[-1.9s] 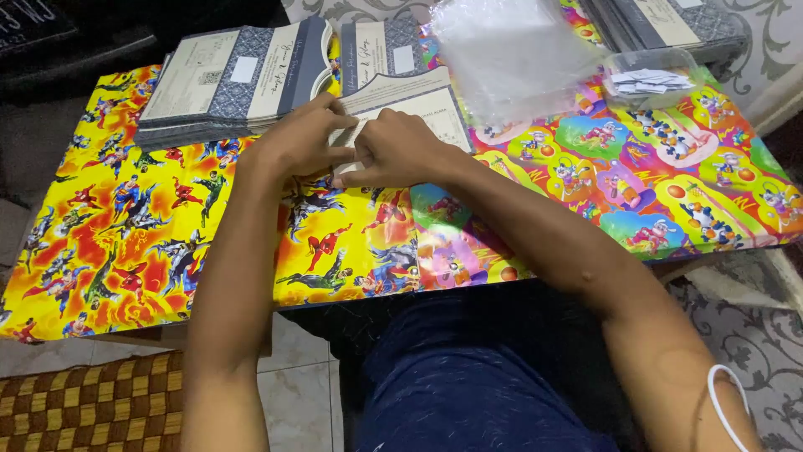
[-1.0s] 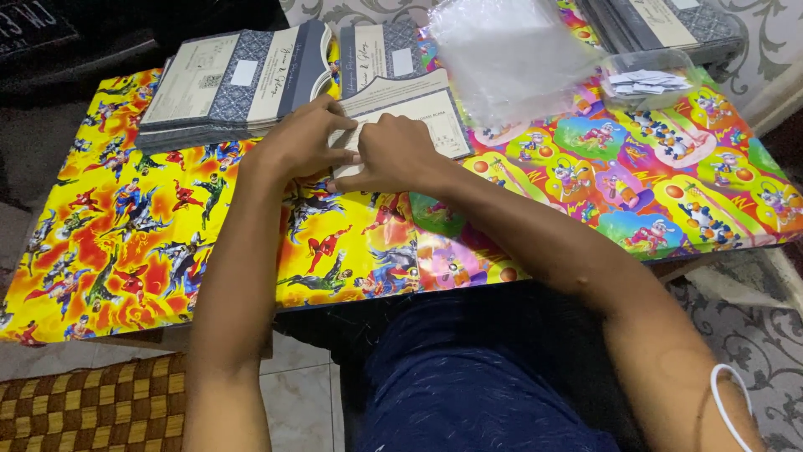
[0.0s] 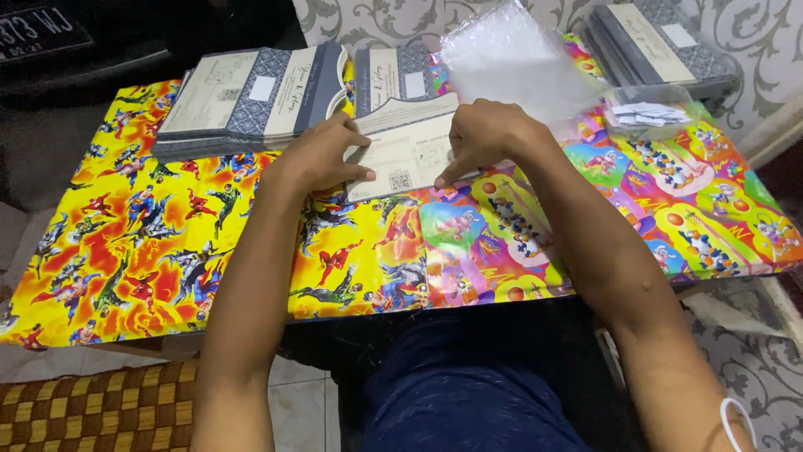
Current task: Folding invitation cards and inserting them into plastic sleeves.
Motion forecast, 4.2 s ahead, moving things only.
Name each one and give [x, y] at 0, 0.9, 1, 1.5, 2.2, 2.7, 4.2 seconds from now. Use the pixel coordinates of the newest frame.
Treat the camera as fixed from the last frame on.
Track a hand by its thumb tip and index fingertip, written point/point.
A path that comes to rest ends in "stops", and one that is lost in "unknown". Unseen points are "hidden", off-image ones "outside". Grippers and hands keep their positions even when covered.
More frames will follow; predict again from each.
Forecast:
grey and cream invitation card: [405, 149] [403, 147] [401, 146] [418, 144] [413, 154] [394, 138] [406, 137]
left hand: [368, 176]/[367, 144] [365, 175]/[363, 143] [363, 175]/[363, 143] [380, 172]/[376, 147] [374, 167]/[369, 148] [350, 150]/[352, 137] [364, 156]/[362, 139]
right hand: [444, 180]/[463, 163] [463, 176]/[481, 154] [462, 174]/[480, 151] [478, 172]/[495, 154] [466, 196]/[481, 178] [454, 174]/[465, 160] [344, 187]/[401, 173]

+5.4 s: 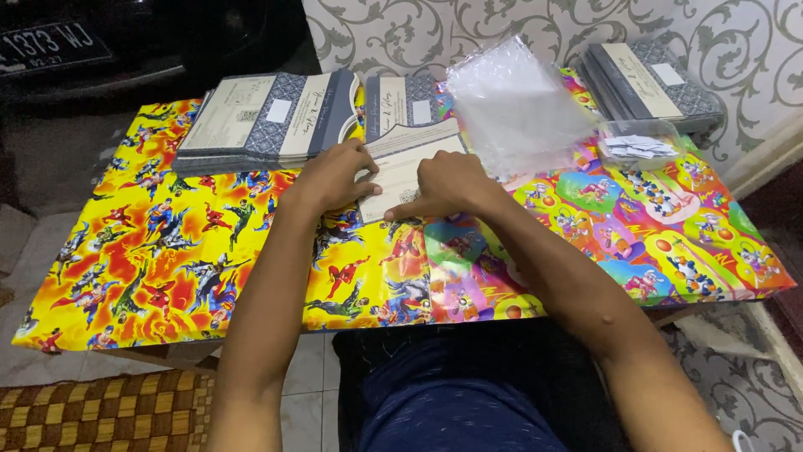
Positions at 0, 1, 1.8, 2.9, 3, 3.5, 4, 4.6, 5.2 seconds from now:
grey and cream invitation card: [409, 172] [415, 172] [418, 173] [413, 206] stops
left hand: [375, 190]/[375, 175] [375, 191]/[376, 175] [375, 192]/[377, 174] [346, 201]/[349, 195] [347, 201]/[348, 196] [344, 207]/[339, 202] [346, 207]/[337, 203] [345, 206]/[329, 207] [346, 207]/[333, 210]
right hand: [389, 216]/[437, 205] [485, 187]/[501, 169] [480, 173]/[492, 158] [427, 177]/[432, 162] [429, 179]/[431, 161] [414, 180]/[423, 173] [355, 186]/[372, 183] [342, 188]/[371, 175] [343, 189]/[369, 172]

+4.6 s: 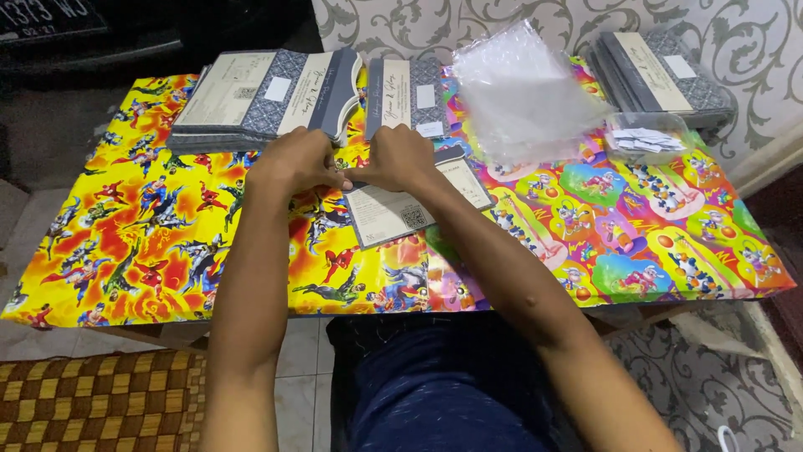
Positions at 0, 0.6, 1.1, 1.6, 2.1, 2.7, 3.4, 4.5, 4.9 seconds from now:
right hand: [341, 170]/[372, 157] [343, 170]/[370, 154] [389, 169]/[418, 151] [441, 149]/[465, 134] [458, 144]/[496, 122] [379, 150]/[410, 151] [348, 168]/[369, 160] [347, 169]/[371, 158] [366, 170]/[388, 153]

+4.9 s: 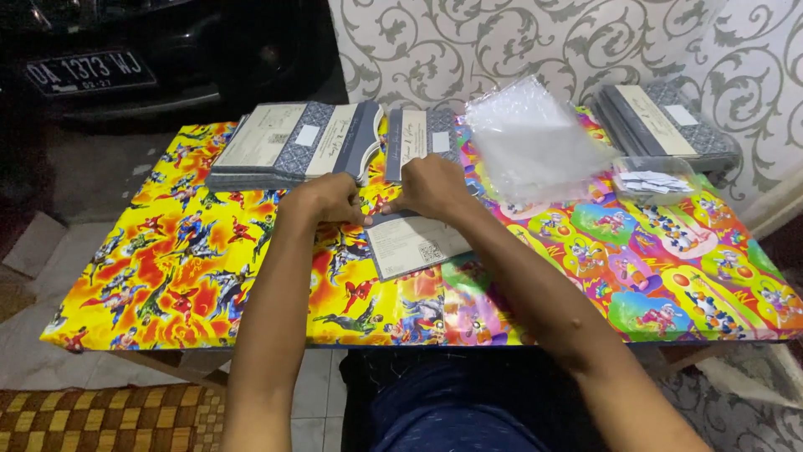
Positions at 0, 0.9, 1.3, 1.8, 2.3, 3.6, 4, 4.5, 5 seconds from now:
left hand: [365, 226]/[353, 226] [364, 225]/[353, 228] [365, 221]/[355, 227] [367, 226]/[361, 220] [364, 226]/[357, 223] [370, 227]/[359, 222] [371, 226]/[356, 224] [379, 224]/[370, 218] [387, 225]/[379, 215]
right hand: [386, 209]/[406, 193] [476, 182]/[490, 174] [480, 183]/[491, 175] [401, 197]/[416, 195] [369, 210]/[389, 204] [429, 202]/[462, 182] [468, 187]/[493, 174] [430, 201]/[436, 195] [438, 210]/[441, 207]

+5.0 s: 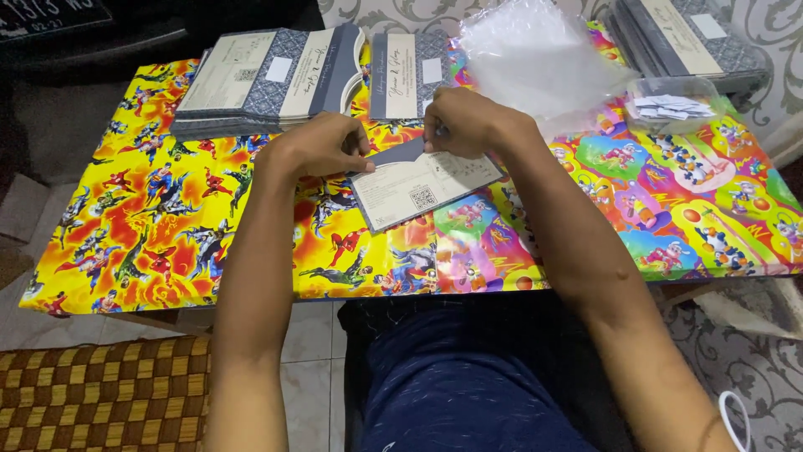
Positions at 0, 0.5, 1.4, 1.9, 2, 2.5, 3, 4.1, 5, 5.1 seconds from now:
grey and cream invitation card: [422, 180] [413, 175] [384, 164] [388, 168] [387, 168] [385, 171] [384, 169] [394, 168] [396, 178] [397, 177]
left hand: [372, 168]/[362, 158] [363, 163]/[362, 149] [357, 171]/[374, 123] [362, 184]/[370, 132] [362, 186]/[371, 131] [357, 187]/[370, 137] [360, 186]/[372, 139] [362, 185]/[374, 143] [362, 183]/[391, 130] [366, 183]/[375, 130]
right hand: [428, 149]/[431, 145] [423, 145]/[424, 127] [438, 177]/[437, 156] [371, 225]/[404, 206] [366, 234]/[398, 212] [366, 233]/[397, 207] [397, 209]/[425, 184] [461, 144]/[489, 128] [427, 147]/[437, 123] [432, 152]/[434, 132]

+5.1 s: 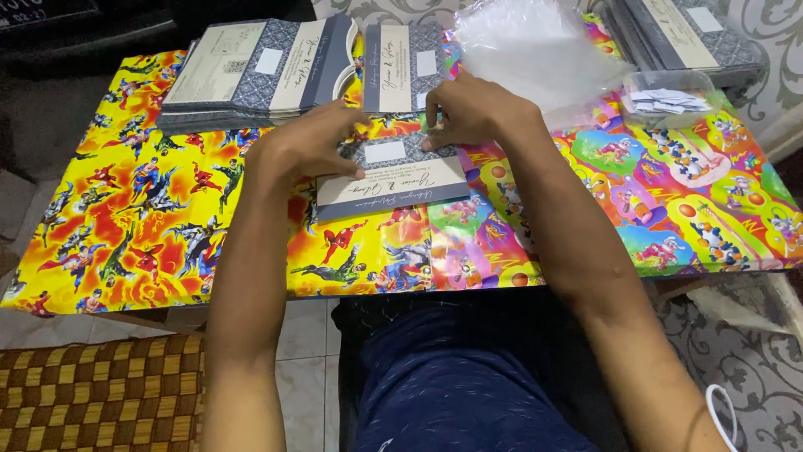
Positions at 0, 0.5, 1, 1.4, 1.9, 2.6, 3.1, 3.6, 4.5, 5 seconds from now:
left hand: [360, 178]/[368, 124] [340, 186]/[319, 176] [337, 186]/[317, 168] [335, 187]/[328, 167] [337, 185]/[327, 162] [337, 184]/[327, 167] [338, 184]/[331, 169] [337, 188]/[327, 173] [339, 184]/[329, 172] [344, 183]/[330, 172]
right hand: [427, 146]/[429, 126] [358, 136]/[384, 129] [323, 135]/[364, 126] [335, 136]/[359, 126] [328, 141]/[372, 125] [332, 134]/[367, 123] [331, 134]/[370, 121] [354, 141]/[390, 125] [457, 134]/[489, 114] [459, 140]/[490, 129]

